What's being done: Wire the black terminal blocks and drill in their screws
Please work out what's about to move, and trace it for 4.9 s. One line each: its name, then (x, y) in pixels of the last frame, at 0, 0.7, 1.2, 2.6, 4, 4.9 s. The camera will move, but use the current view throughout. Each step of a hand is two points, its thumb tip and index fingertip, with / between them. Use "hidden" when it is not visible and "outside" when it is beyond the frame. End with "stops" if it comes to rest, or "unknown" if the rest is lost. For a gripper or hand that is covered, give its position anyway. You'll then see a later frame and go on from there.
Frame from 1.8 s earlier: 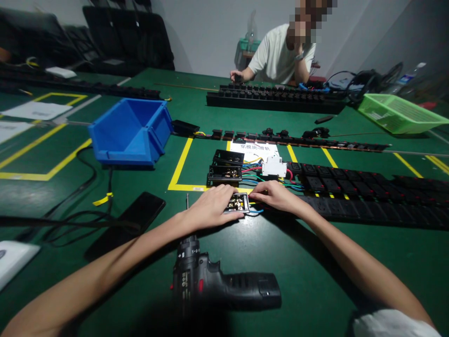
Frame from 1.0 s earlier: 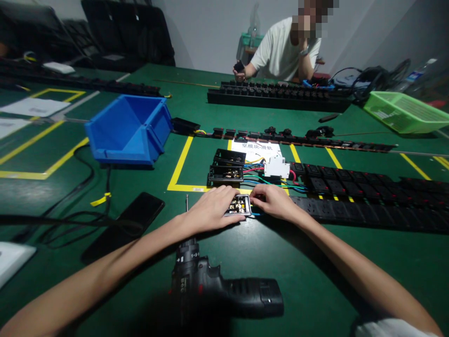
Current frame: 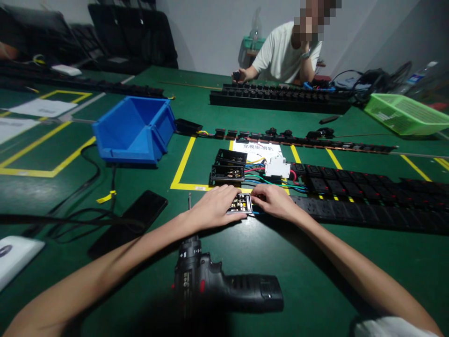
left hand: (247, 215)/(240, 197) (247, 216)/(241, 197) (244, 214)/(242, 194) (169, 151)/(153, 150) (242, 179)/(243, 178) (223, 172)/(223, 167)
right hand: (252, 198)/(253, 200) (250, 209)/(246, 192) (248, 214)/(247, 196) stops

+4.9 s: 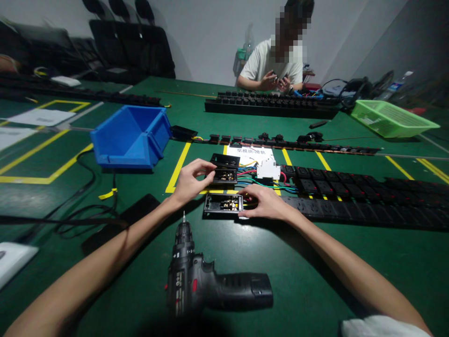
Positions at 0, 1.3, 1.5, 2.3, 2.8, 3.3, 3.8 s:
left hand: (215, 174)/(216, 170) (240, 190)/(245, 190) (238, 189)/(240, 190) (236, 191)/(241, 190) (232, 195)/(235, 194) (233, 197)/(233, 198) (234, 193)/(235, 192)
right hand: (240, 215)/(239, 196) (244, 197)/(238, 192) (247, 194)/(241, 196) (243, 199)/(246, 202) stops

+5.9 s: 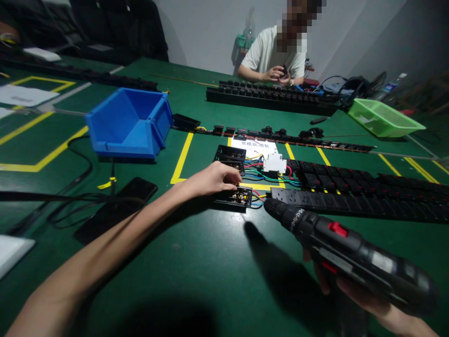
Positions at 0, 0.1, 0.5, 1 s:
black cordless drill: (349, 257) (345, 255) (332, 246) (332, 253)

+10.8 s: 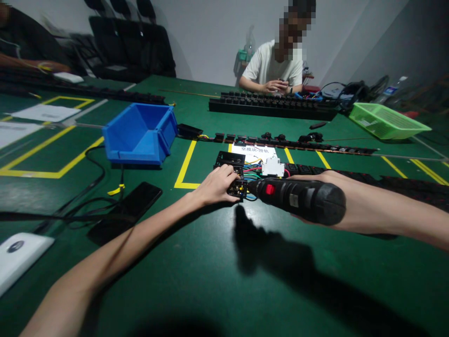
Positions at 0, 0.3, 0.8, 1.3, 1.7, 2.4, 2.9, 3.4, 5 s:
black cordless drill: hidden hidden hidden hidden (311, 203) (307, 214) (305, 213) (305, 211) hidden

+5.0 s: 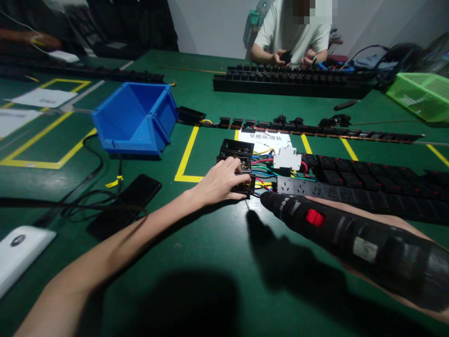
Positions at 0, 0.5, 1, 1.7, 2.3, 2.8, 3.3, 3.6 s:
black cordless drill: hidden hidden (349, 260) hidden hidden hidden hidden outside
left hand: (247, 195)/(248, 179) (248, 197)/(248, 184) (249, 198)/(249, 186) (248, 199)/(248, 187) (248, 199)/(248, 188) (249, 200)/(248, 188) (249, 200)/(251, 183) (246, 201)/(249, 181)

